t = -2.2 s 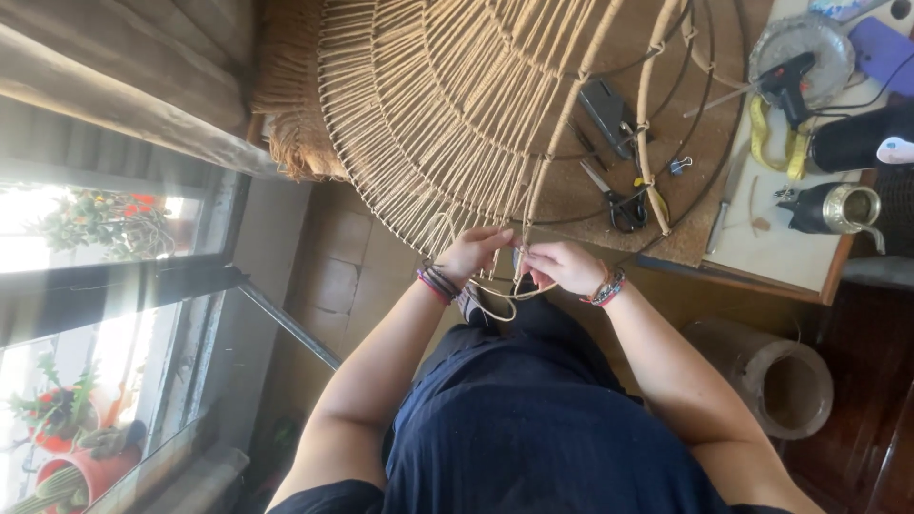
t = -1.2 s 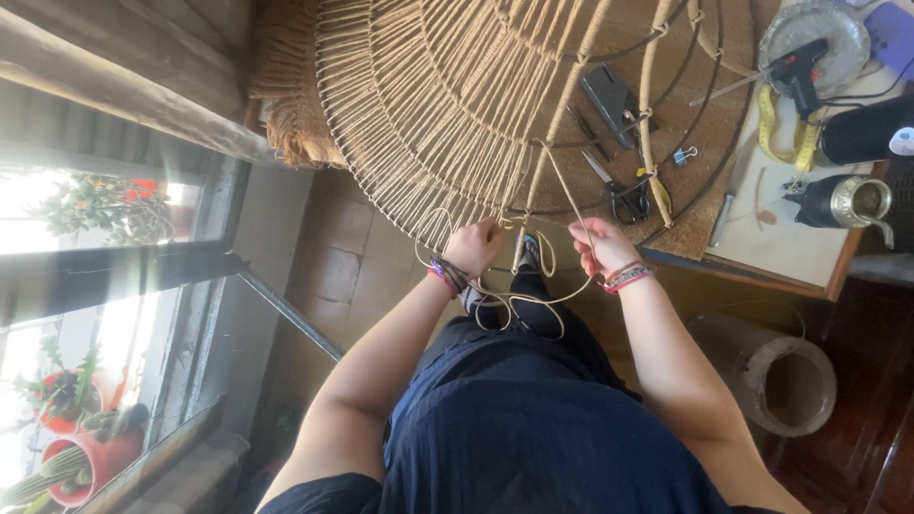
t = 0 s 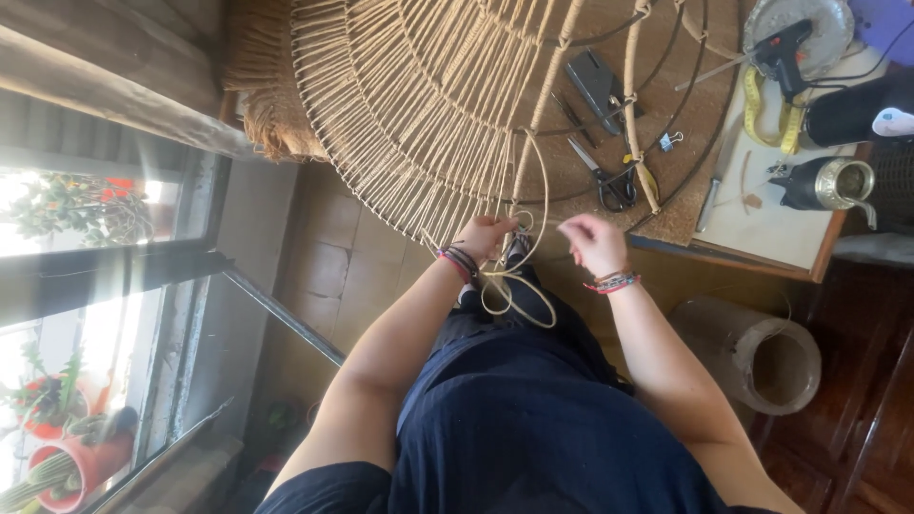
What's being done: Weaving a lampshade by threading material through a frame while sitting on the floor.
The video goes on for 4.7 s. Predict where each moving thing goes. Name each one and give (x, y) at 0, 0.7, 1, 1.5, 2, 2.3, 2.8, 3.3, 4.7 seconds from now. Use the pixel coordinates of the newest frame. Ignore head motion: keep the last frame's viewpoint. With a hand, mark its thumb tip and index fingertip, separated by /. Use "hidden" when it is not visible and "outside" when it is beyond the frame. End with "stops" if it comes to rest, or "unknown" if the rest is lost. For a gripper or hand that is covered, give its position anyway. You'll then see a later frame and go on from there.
tan weaving cord: (517, 278) (538, 259) (571, 223) (525, 268) (549, 259) (534, 265) (545, 277) (548, 255) (515, 264)
left hand: (515, 221)/(513, 229) (508, 235)/(503, 242) (492, 230)/(486, 238) (500, 233)/(496, 237) (495, 238)/(496, 236) (505, 237)/(508, 219) (519, 243)/(513, 238) (491, 219)/(500, 216) (495, 215)/(506, 240)
right hand: (569, 226)/(566, 228) (539, 244)/(537, 236) (670, 179)/(671, 183) (528, 237)/(513, 214) (620, 215)/(624, 205) (545, 239)/(537, 216) (598, 208)/(593, 209) (557, 178)/(557, 174) (532, 261)/(533, 273)

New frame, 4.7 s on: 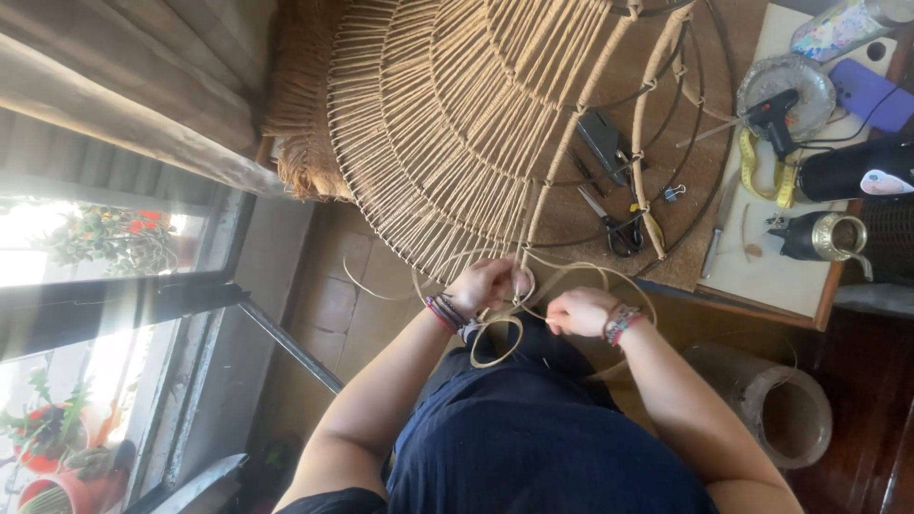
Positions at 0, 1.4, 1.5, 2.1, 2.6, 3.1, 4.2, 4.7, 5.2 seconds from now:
tan weaving cord: (531, 308) (441, 268) (443, 264) (517, 256) (463, 209) (529, 227) (555, 215) (536, 242) (537, 272)
left hand: (514, 261)/(523, 286) (529, 239)/(522, 212) (529, 232)/(523, 209) (556, 136)/(560, 102) (574, 90)/(560, 46) (583, 77)/(569, 67) (491, 218)/(497, 226) (519, 230)/(504, 219) (516, 226)/(509, 217)
right hand: (548, 307)/(548, 318) (572, 160)/(563, 162) (551, 160)/(546, 163) (563, 72)/(563, 78) (577, 63)/(554, 65) (565, 39)/(562, 54) (607, 185)/(586, 217) (563, 217)/(543, 204) (564, 234)/(550, 251)

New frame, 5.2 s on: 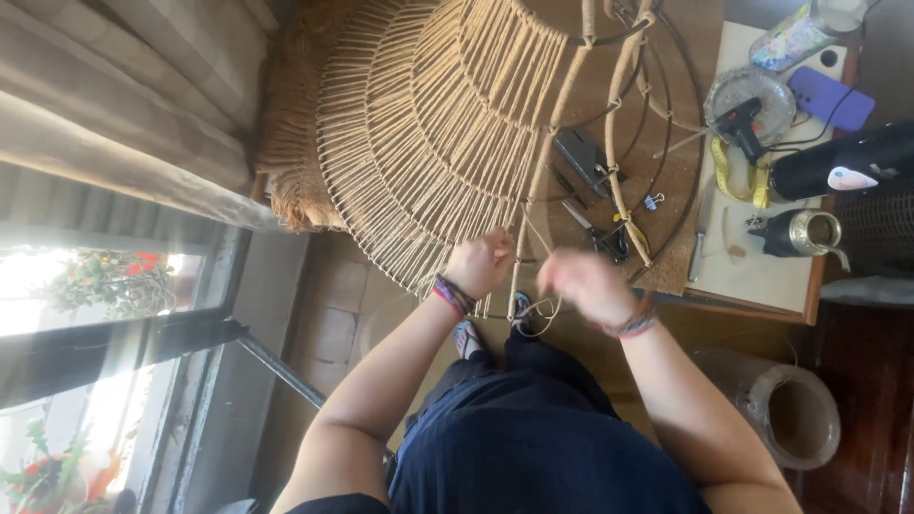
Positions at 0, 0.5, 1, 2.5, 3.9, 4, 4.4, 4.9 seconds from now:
tan weaving cord: (540, 303) (532, 249) (528, 321) (558, 331) (491, 265) (497, 268) (496, 271) (572, 279)
left hand: (515, 259)/(508, 251) (525, 281)/(515, 258) (511, 249)/(519, 269) (486, 282)/(504, 261) (527, 257)/(522, 223) (533, 257)/(521, 223) (535, 258)/(529, 217) (551, 214)/(547, 197)
right hand: (562, 265)/(550, 282) (551, 269)/(546, 287) (540, 328)/(547, 340) (584, 346)/(590, 354) (553, 175)/(552, 176) (553, 172)/(551, 172) (549, 168)/(550, 166) (558, 160)/(554, 158)

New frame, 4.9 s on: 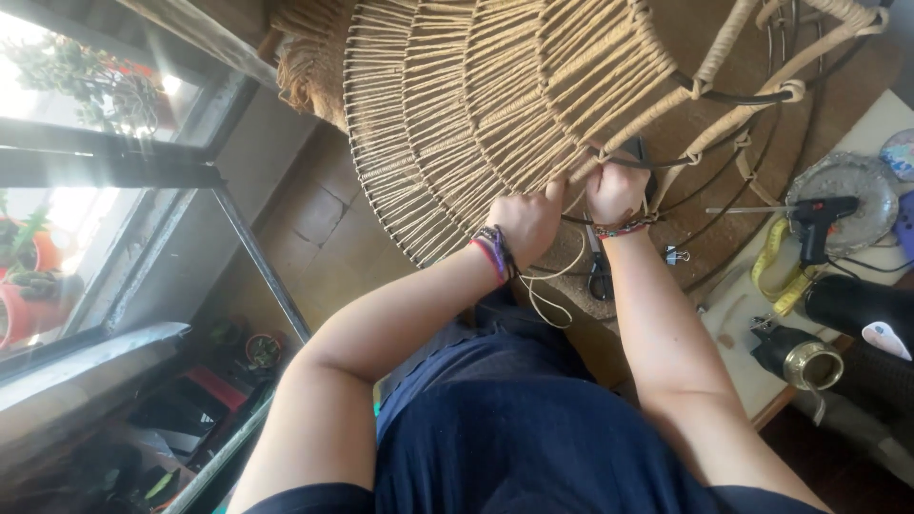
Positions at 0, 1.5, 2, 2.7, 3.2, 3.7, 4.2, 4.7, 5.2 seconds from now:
tan weaving cord: (540, 283) (502, 315) (497, 327) (471, 323) (515, 329) (497, 308) (485, 324) (493, 289) (523, 212)
left hand: (548, 207)/(554, 186) (477, 299)/(472, 282) (472, 300)/(467, 284) (479, 284)/(487, 296) (441, 287)/(455, 273) (452, 292)/(469, 279) (476, 283)/(482, 257) (481, 282)/(502, 254) (508, 249)/(511, 212)
right hand: (589, 151)/(587, 147) (533, 300)/(513, 292) (543, 283)/(519, 269) (502, 349)/(502, 359) (521, 369)/(516, 373) (515, 339)/(513, 334) (540, 321)/(539, 309) (507, 237)/(503, 234) (525, 206)/(524, 200)

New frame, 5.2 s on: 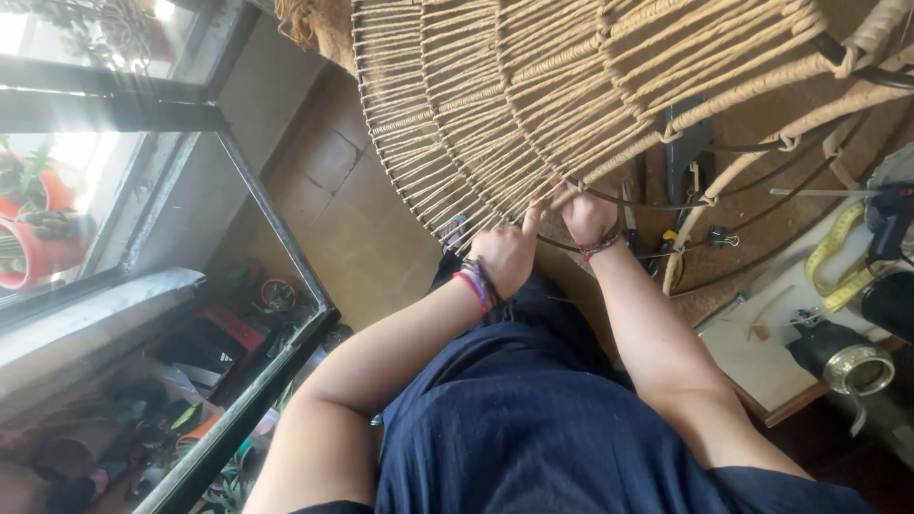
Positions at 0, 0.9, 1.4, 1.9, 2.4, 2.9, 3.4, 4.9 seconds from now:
tan weaving cord: (550, 197) (530, 314) (453, 361) (468, 342) (498, 319) (483, 349) (489, 330) (491, 329)
left hand: (531, 238)/(537, 198) (471, 295)/(464, 303) (473, 313)/(468, 304) (477, 290)/(471, 312) stops
right hand: (552, 189)/(552, 181) (638, 279)/(605, 275) (502, 309)/(495, 292) (477, 314)/(478, 313) (563, 256)/(538, 268) (576, 242)/(559, 260) (519, 260)/(518, 261) (572, 234)/(562, 216)

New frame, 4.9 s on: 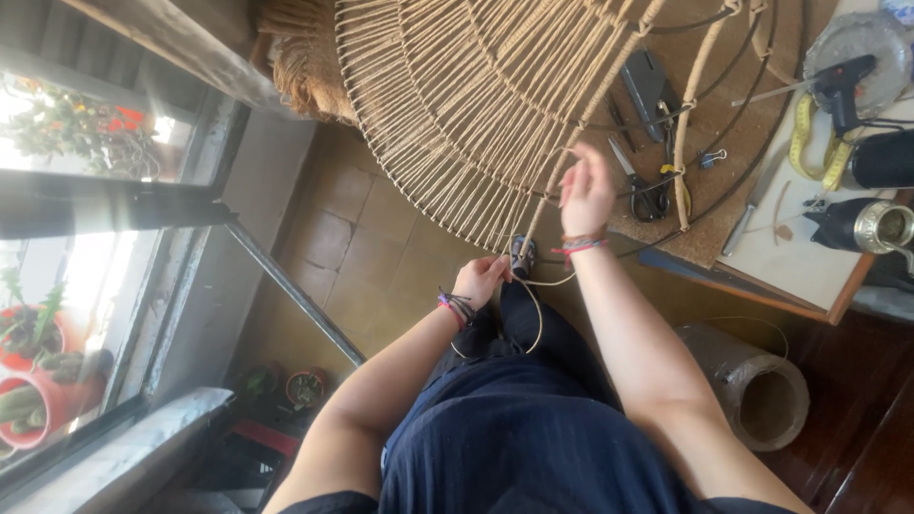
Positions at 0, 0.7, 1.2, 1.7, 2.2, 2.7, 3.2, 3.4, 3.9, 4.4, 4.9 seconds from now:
tan weaving cord: (536, 284) (534, 322) (520, 316) (429, 292) (499, 314) (503, 320) (527, 313) (520, 302) (532, 220) (531, 229) (537, 356)
left hand: (507, 258)/(511, 278) (516, 254)/(527, 249) (507, 261)/(519, 268) (507, 268)/(497, 274) (500, 271)/(500, 273) (498, 264)/(503, 276) (495, 263)/(504, 270) (497, 263)/(507, 268) (504, 216)/(503, 212) (510, 183)/(504, 167) (495, 275)/(504, 290)
right hand: (583, 163)/(568, 151) (542, 310)/(534, 305) (545, 246)/(539, 263) (548, 268)/(543, 282) (550, 270)/(543, 286) (572, 215)/(533, 214) (570, 286)/(561, 282) (560, 285)/(552, 283) (531, 251)/(522, 242) (513, 252)/(510, 253) (551, 336)/(537, 340)

